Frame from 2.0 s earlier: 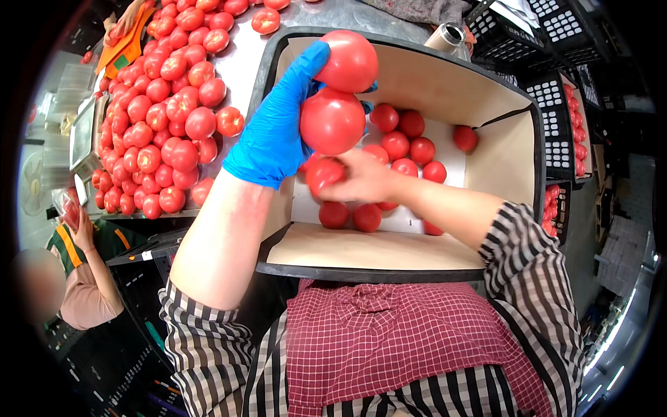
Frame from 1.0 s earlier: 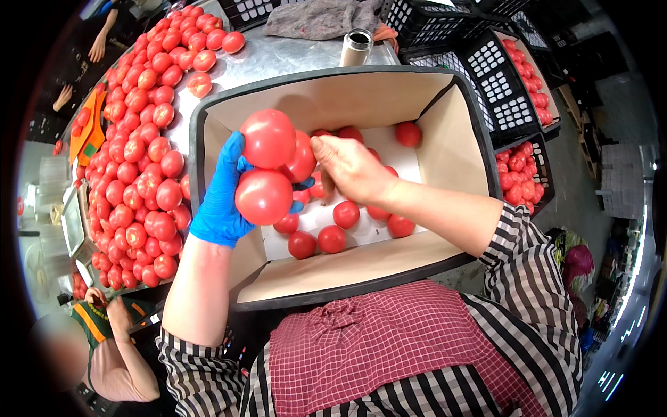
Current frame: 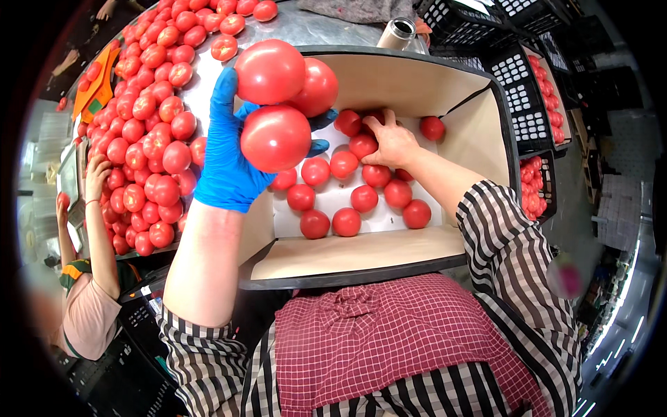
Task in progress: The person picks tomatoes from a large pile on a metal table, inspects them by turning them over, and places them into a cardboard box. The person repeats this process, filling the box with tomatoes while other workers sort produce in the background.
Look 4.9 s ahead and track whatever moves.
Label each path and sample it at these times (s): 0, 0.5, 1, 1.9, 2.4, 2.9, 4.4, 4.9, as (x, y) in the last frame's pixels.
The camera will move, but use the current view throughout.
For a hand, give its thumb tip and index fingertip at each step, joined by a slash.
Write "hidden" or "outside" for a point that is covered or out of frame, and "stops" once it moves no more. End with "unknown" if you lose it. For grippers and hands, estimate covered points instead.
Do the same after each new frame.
pair of red tomatoes: (273, 105) (288, 107) (288, 108) (302, 106) (307, 104) (313, 105) (136, 175) (150, 178)
red tomato: (315, 87) (323, 87) (322, 87) (332, 90) (335, 90) (341, 92) (141, 155) hidden
left hand: (220, 73)/(285, 72) (241, 71)/(307, 71) (245, 72)/(309, 73) (265, 74)/(317, 77) (269, 74)/(325, 79) (274, 73)/(333, 80) (114, 171)/(138, 148) (131, 171)/(146, 162)
right hand: (368, 161)/(367, 122) (365, 156)/(378, 112) (374, 153)/(384, 118) (364, 178)/(343, 152) (356, 171)/(344, 141) (355, 169)/(343, 143) (362, 126)/(335, 139) (357, 134)/(328, 143)

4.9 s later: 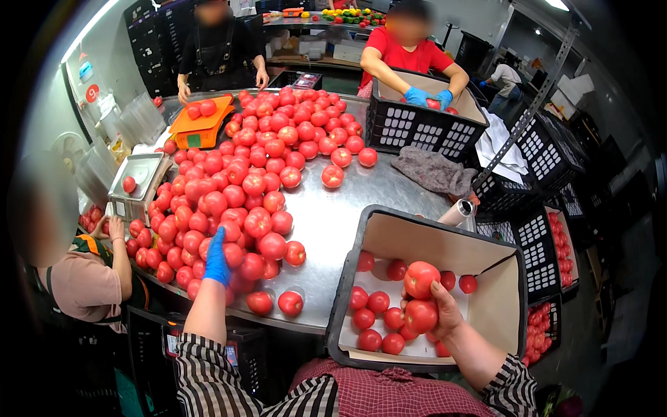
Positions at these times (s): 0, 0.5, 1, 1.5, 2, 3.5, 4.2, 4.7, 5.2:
red tomato: (421, 279) (423, 281) (410, 283) (407, 265) (379, 254) (388, 300) (386, 303) (389, 308) (394, 305)
red tomato: (421, 315) (422, 318) (413, 322) (420, 320) (429, 286) (410, 265) (403, 271) (407, 274) (410, 268)
left hand: (220, 228)/(232, 229) (235, 237)/(223, 235) (270, 237)/(256, 219) (415, 281)/(411, 244) (365, 233)/(390, 244) (404, 261)/(405, 258) (399, 249)/(409, 267) (409, 263)/(415, 271) (413, 259)/(422, 266)
right hand: (436, 282)/(411, 283) (439, 282)/(413, 282) (435, 277)/(400, 290) (438, 270)/(402, 281) (446, 268)/(424, 266) (434, 272)/(418, 265) (421, 279)/(415, 262) (421, 280)/(414, 263) (425, 277)/(419, 259)

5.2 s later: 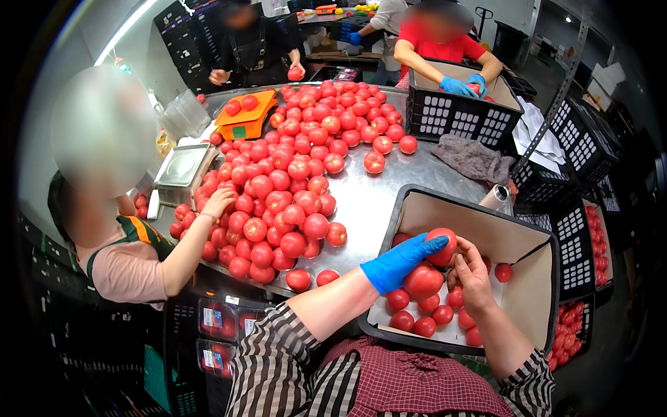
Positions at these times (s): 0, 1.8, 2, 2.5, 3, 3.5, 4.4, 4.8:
red tomato: hidden (432, 299) (432, 299) (432, 299) (427, 298) (460, 255) (459, 222) (448, 239)
red tomato: hidden (437, 253) (437, 253) (437, 253) (437, 253) (433, 259) (427, 267) (461, 254)
left hand: (442, 234)/(453, 245) (421, 201)/(421, 188) (443, 204)/(444, 193) (444, 206)/(442, 200) (443, 206)/(441, 201) (456, 265)/(456, 239) (438, 203)/(456, 221) (444, 213)/(448, 222)
right hand: (456, 256)/(451, 240) (451, 257)/(441, 249) (458, 254)/(447, 244) (455, 298)/(454, 284) (421, 308)/(424, 291) (465, 238)/(442, 264) (429, 275)/(425, 256) (471, 237)/(453, 254)

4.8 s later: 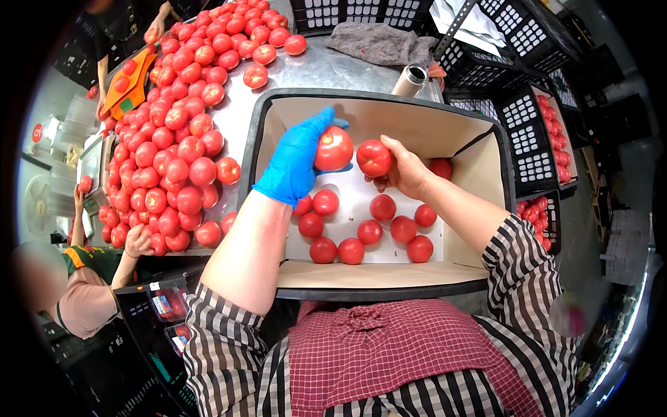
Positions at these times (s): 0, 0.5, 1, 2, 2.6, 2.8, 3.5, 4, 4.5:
red tomato: (332, 148) (354, 195) (347, 171) (362, 192) (350, 163) (342, 159) (331, 151) (193, 122) (138, 182)
red tomato: (374, 157) (379, 162) (360, 127) (379, 149) (344, 107) (332, 104) (338, 88) (172, 100) (121, 174)
red tomato: (382, 206) (382, 206) (381, 205) (390, 174) (382, 129) (380, 115) (356, 104) (177, 96) (133, 169)
red tomato: (409, 167) (409, 167) (409, 167) hidden (409, 168) (409, 165) (388, 180) (373, 197) (338, 189)
red tomato: (441, 169) (441, 169) (441, 169) (441, 169) hidden hidden hidden (358, 222) (328, 226)
left hand: (328, 113)/(342, 123) (387, 167)/(383, 160) (361, 128)/(363, 131) (371, 136)/(385, 152) (318, 94)/(370, 108) (300, 89)/(366, 95) (311, 86)/(358, 85) (147, 114)/(184, 82) (111, 177)/(124, 165)
right hand: (383, 135)/(364, 159) (394, 131)/(366, 160) (383, 213)/(375, 194) (392, 143)/(379, 157) (410, 164)/(435, 153) (399, 175)/(423, 157) (386, 196)/(390, 167) (390, 206)/(362, 176) (372, 182)/(331, 180)

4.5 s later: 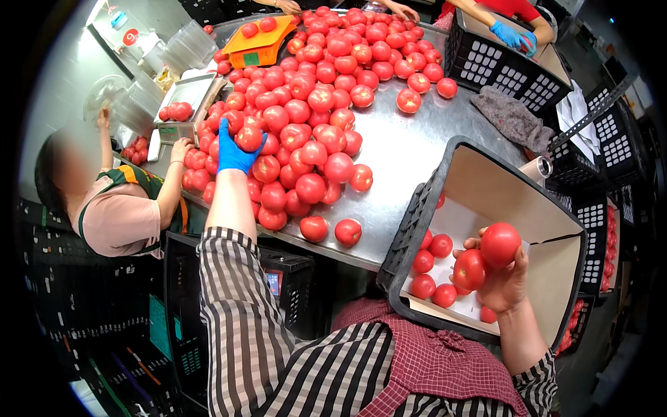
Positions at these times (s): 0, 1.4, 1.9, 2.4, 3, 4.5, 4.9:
red tomato: (500, 244) (487, 211) (484, 206) (472, 216) (464, 260) (297, 136) hidden
red tomato: (470, 269) (497, 247) (501, 236) (505, 235) (495, 233) (318, 152) hidden
left hand: (224, 119)/(240, 115) (485, 237)/(482, 180) (470, 184)/(478, 192) (463, 179)/(475, 201) (497, 231)/(496, 226) (324, 151)/(307, 131) (434, 170)/(437, 149)
right hand: (525, 248)/(484, 233) (509, 235)/(492, 223) (524, 226)/(497, 216) (530, 228)/(505, 210) (488, 257)/(521, 209) (482, 251)/(479, 235) (461, 267)/(460, 246)

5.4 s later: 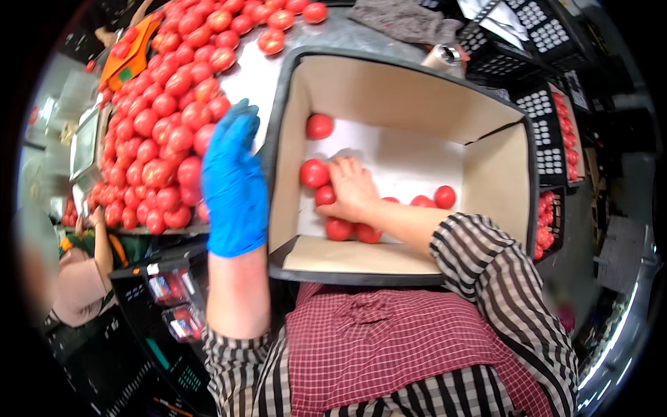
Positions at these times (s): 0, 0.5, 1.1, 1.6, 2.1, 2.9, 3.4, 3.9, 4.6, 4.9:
red tomato: (350, 184) (355, 191) (375, 205) (409, 205) (404, 201) (464, 182) (457, 174) (448, 223) (244, 184) hidden
red tomato: (422, 204) (422, 204) (422, 204) hidden hidden (481, 223) (491, 184) (485, 185) (249, 157) (254, 151)
cardboard-lined black crate: (396, 172) (401, 184) (421, 189) (448, 186) (455, 187) stops
left hand: (228, 121)/(235, 102) (246, 152)/(250, 131) (287, 145)/(295, 126) (368, 126)/(370, 109) (438, 118)/(433, 101) (467, 214)/(472, 154) (465, 165)/(461, 153) (486, 182)/(482, 183) (254, 159)/(249, 152) (262, 157)/(245, 149)
right hand: (325, 208)/(331, 164) (344, 224)/(344, 194) (373, 222)/(367, 201) (417, 220)/(399, 192) (417, 216)/(394, 196) (489, 169)/(447, 183) (514, 172)/(484, 157) (477, 213)/(488, 154) (371, 163)/(372, 129) (368, 181)/(371, 149)

